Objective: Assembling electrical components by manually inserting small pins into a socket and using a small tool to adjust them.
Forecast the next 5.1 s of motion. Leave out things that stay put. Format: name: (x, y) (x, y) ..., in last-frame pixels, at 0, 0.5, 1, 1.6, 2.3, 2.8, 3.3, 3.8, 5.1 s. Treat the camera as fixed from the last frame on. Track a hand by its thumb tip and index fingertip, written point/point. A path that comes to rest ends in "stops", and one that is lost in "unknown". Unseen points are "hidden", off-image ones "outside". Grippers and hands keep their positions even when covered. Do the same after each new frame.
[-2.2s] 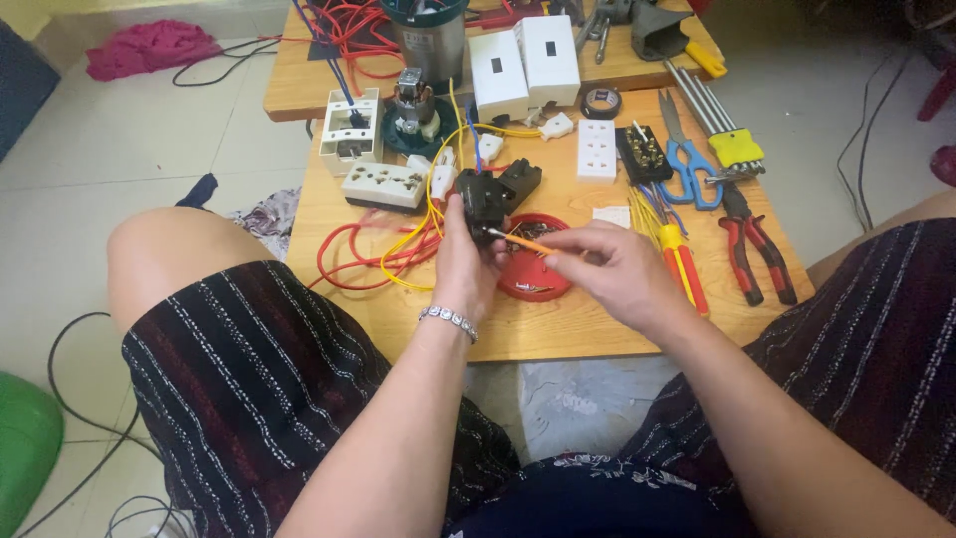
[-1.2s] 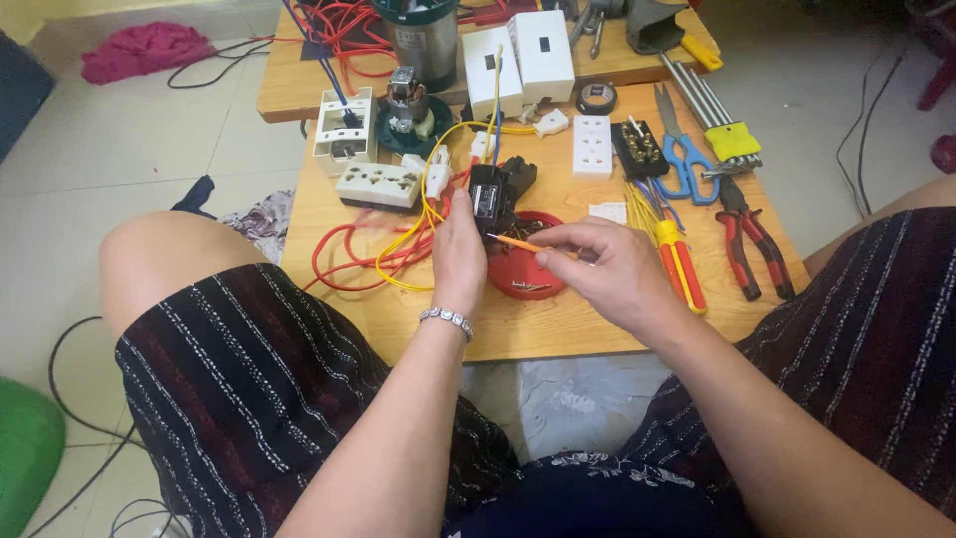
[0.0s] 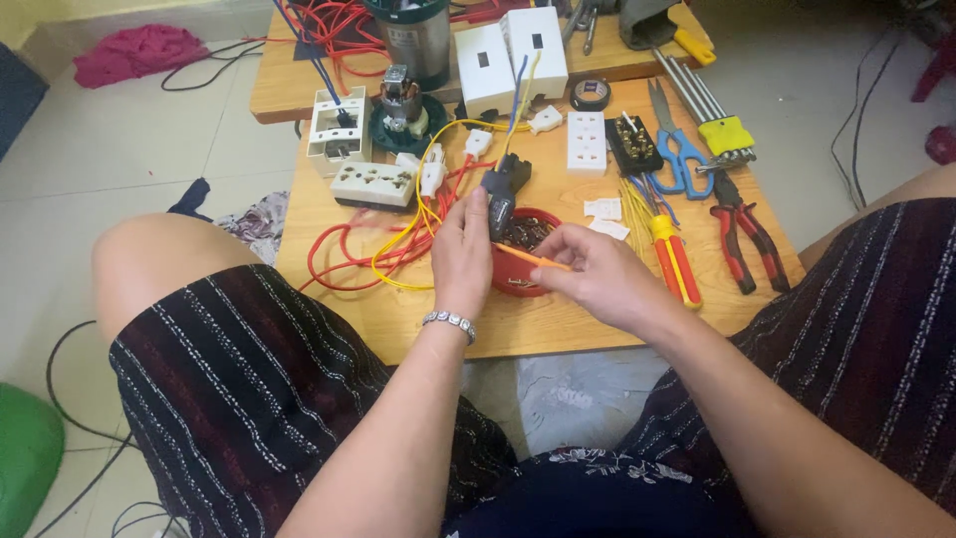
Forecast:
small orange screwdriver: (535, 259) (535, 260) (536, 261) (536, 258) (538, 262) (541, 267) (548, 273) (532, 260) (532, 257)
right hand: (537, 281)/(538, 264) (540, 279)/(539, 260) (535, 285)/(536, 265) (541, 275)/(537, 265) (546, 251)/(547, 288) (550, 259)/(536, 271) (547, 258)/(540, 276) (543, 254)/(536, 270) (543, 269)/(529, 256)

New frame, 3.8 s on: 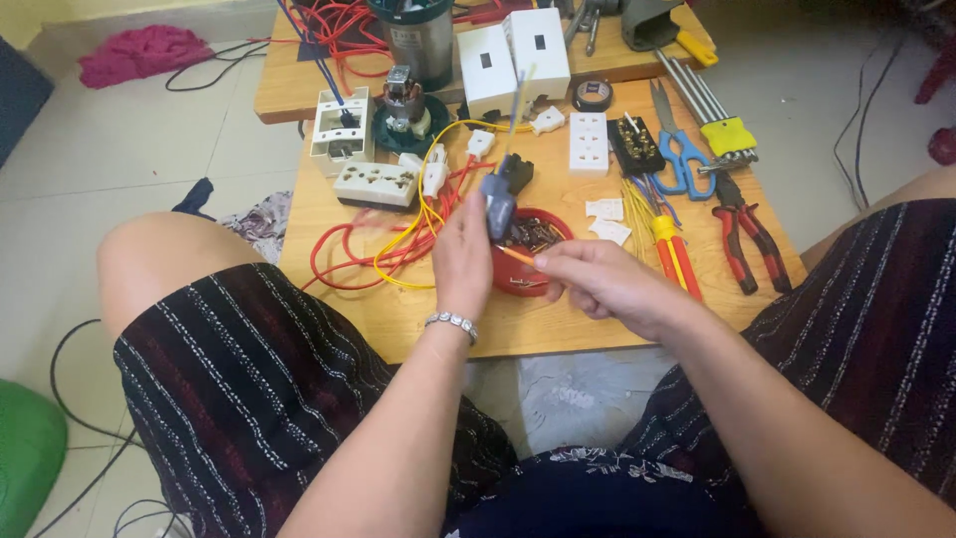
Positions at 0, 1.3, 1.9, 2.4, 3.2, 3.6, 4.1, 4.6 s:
black electrical socket with blue and yellow wires: (499, 211) (500, 213) (509, 214) (510, 215) (488, 205) (499, 210) (479, 207) (495, 210)
left hand: (474, 193)/(495, 210) (478, 190)/(494, 205) (489, 199)/(499, 208) (492, 198)/(497, 205) (470, 192)/(484, 201) (476, 194)/(498, 213) (448, 191)/(478, 219) (471, 196)/(492, 210)
right hand: (543, 256)/(537, 272) (544, 270)/(530, 258) stops

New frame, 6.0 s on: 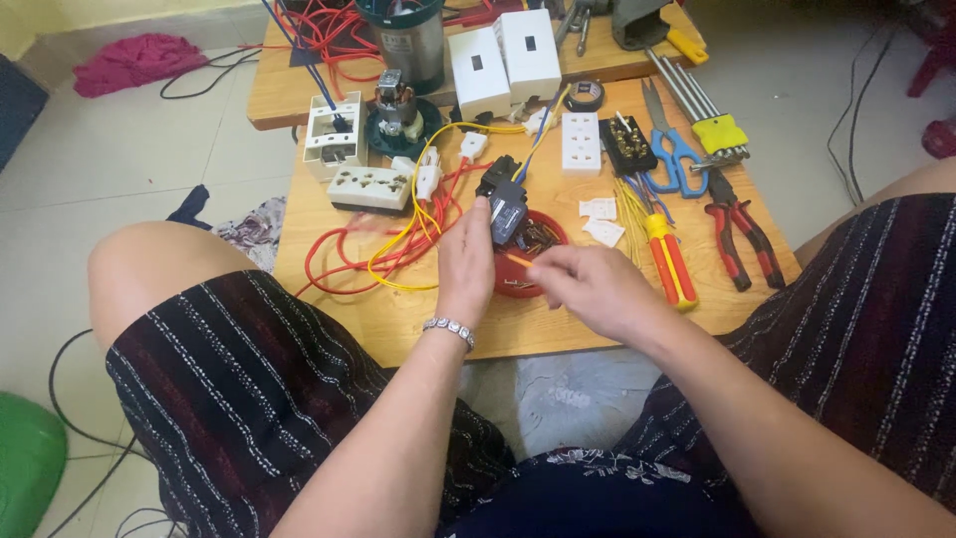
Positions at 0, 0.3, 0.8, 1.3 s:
small orange screwdriver: (529, 265) (531, 267) (545, 282) (530, 266)
right hand: (539, 275)/(533, 281) (542, 278)/(530, 277) (542, 270)/(529, 284) (534, 284)/(526, 262)

